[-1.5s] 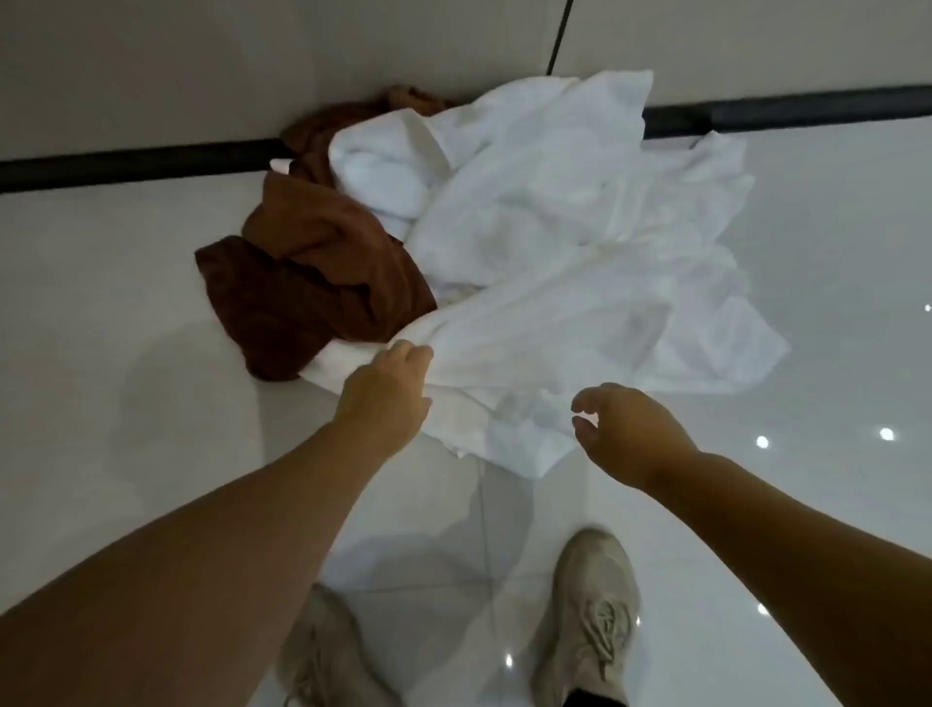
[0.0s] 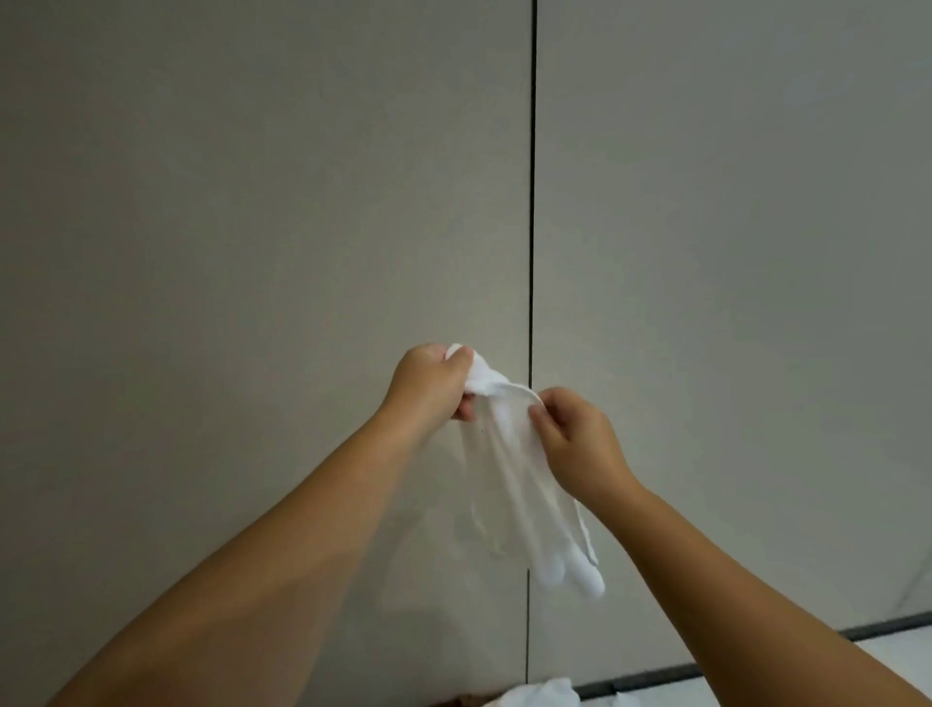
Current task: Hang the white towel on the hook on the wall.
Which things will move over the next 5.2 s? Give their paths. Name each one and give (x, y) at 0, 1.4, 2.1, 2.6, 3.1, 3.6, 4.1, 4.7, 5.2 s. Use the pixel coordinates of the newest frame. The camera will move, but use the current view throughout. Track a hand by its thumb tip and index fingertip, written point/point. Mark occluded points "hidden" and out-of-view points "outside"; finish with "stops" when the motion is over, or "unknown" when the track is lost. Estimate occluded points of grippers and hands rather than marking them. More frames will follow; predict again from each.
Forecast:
white towel: (521, 474) (574, 506) (568, 497) (472, 559) (579, 514) (465, 524) (130, 640) hidden hidden
left hand: (462, 355)/(479, 376) (537, 378)/(508, 356) (527, 310)/(537, 336) (505, 323)/(521, 357) (521, 398)/(508, 400) (395, 350)/(394, 369) (62, 428)/(45, 463) unknown
right hand: (534, 406)/(533, 425) (539, 232)/(556, 263) (631, 349)/(640, 354) (534, 328)/(521, 336) (509, 286)/(493, 300) (498, 347)/(496, 363) (156, 444)/(167, 464) outside unknown

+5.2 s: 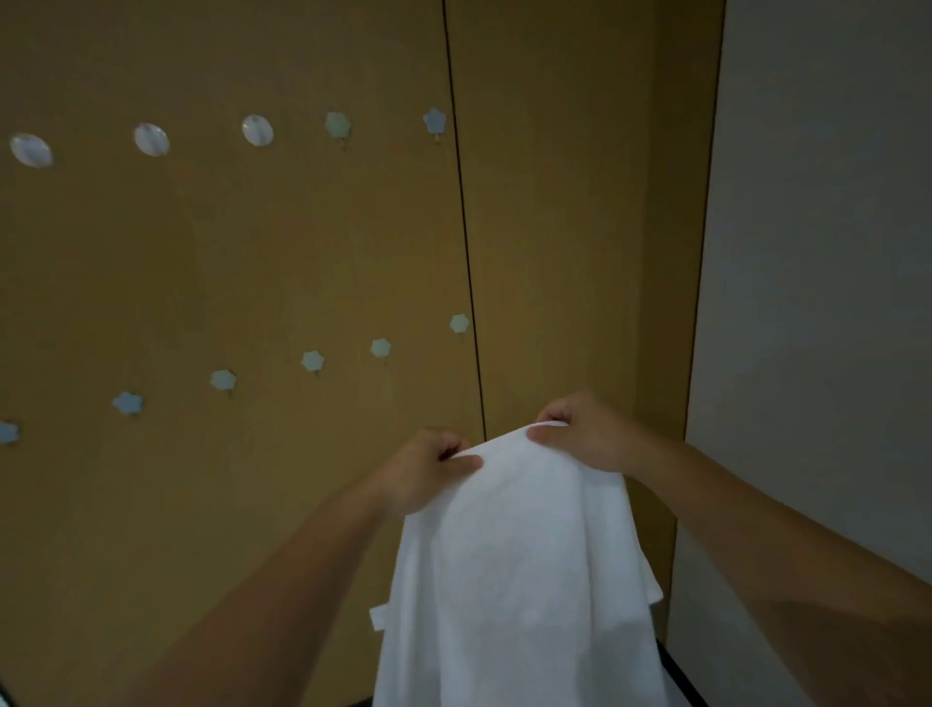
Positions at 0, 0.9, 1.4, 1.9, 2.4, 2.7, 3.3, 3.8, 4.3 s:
white towel: (521, 568) (500, 378) (481, 362) (479, 383) (485, 394) (483, 385) (483, 385) (483, 385) hidden
left hand: (476, 454)/(469, 470) (460, 334)/(462, 341) (449, 323)/(449, 330) (451, 348)/(455, 354) (450, 358)/(455, 364) (473, 353)/(478, 359) (557, 429)/(563, 425) (652, 576)/(669, 572) outside
right hand: (526, 424)/(525, 438) (489, 328)/(497, 339) (480, 322)/(482, 324) (479, 349)/(475, 352) (495, 368)/(487, 374) (522, 367)/(521, 374) (639, 460)/(652, 453) outside unknown

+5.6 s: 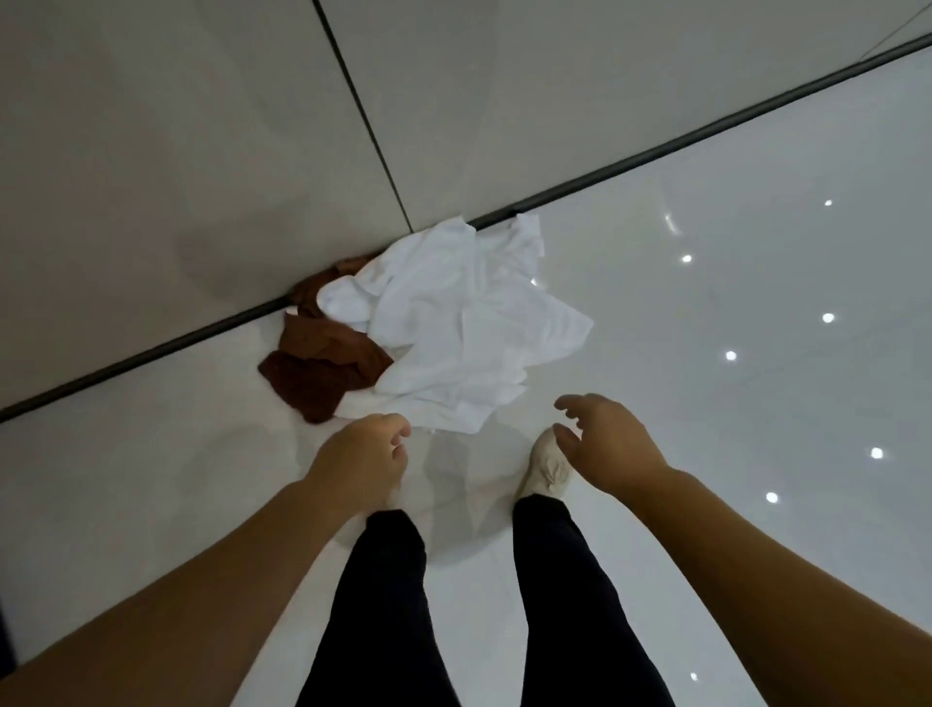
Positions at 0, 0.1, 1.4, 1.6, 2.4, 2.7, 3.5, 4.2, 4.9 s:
white towel: (481, 347) (481, 347) (445, 327) (422, 285) hidden hidden hidden hidden hidden
left hand: (397, 440)/(406, 431) (420, 424)/(426, 415) (440, 286)/(427, 312) (401, 197)/(372, 242) unknown
right hand: (555, 422)/(554, 398) (552, 382)/(552, 361) (440, 308)/(432, 278) (438, 218)/(415, 221) unknown

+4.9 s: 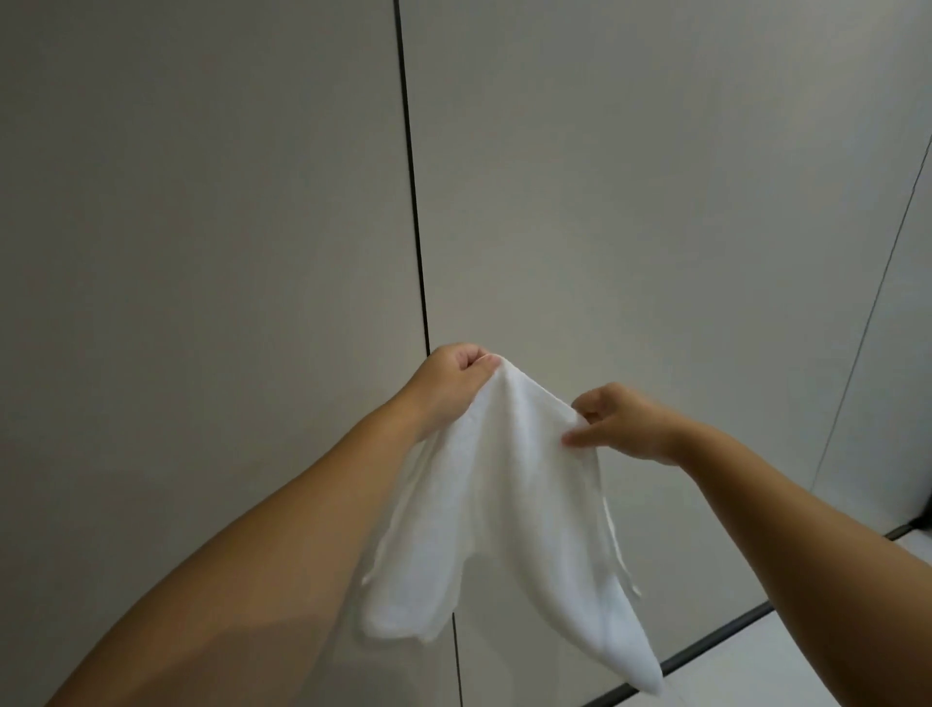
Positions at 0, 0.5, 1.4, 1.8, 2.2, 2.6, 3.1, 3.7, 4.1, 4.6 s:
white towel: (502, 503) (451, 523) (187, 647) outside hidden hidden hidden hidden hidden hidden
left hand: (495, 356)/(494, 380) (438, 382)/(440, 408) (110, 550)/(115, 576) outside unknown
right hand: (564, 442)/(574, 440) (486, 388)/(488, 403) (214, 502)/(228, 519) outside unknown

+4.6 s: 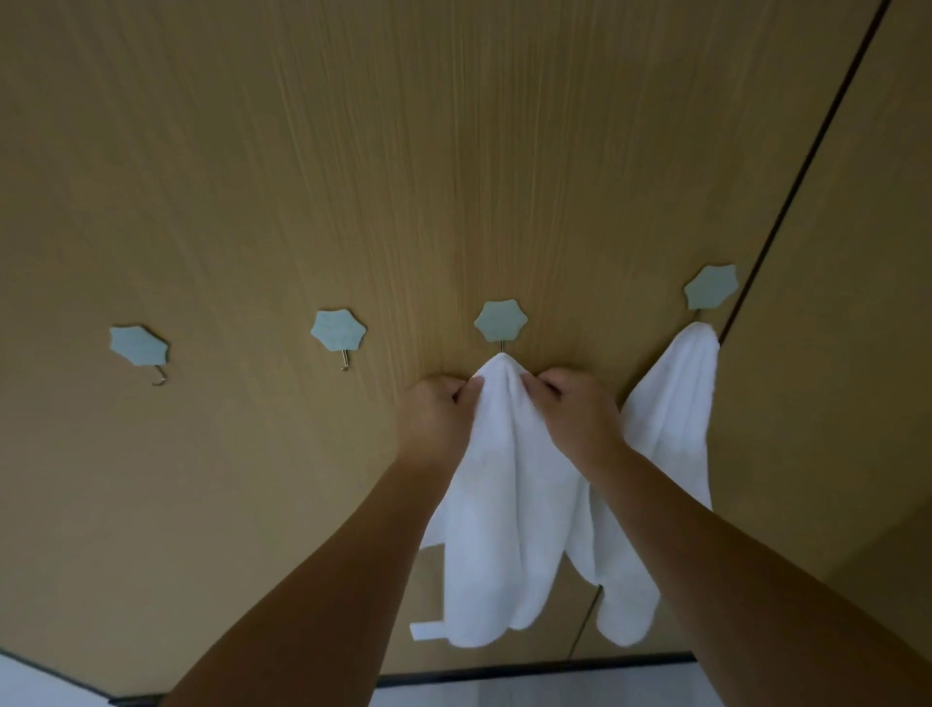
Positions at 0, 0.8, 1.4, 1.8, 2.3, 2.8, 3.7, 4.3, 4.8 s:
white towel: (502, 503) (508, 541) (508, 541) (508, 541) hidden hidden hidden hidden hidden
left hand: (472, 377)/(458, 419) (515, 459)/(525, 465) outside outside unknown
right hand: (526, 372)/(537, 407) (650, 499)/(647, 508) outside unknown

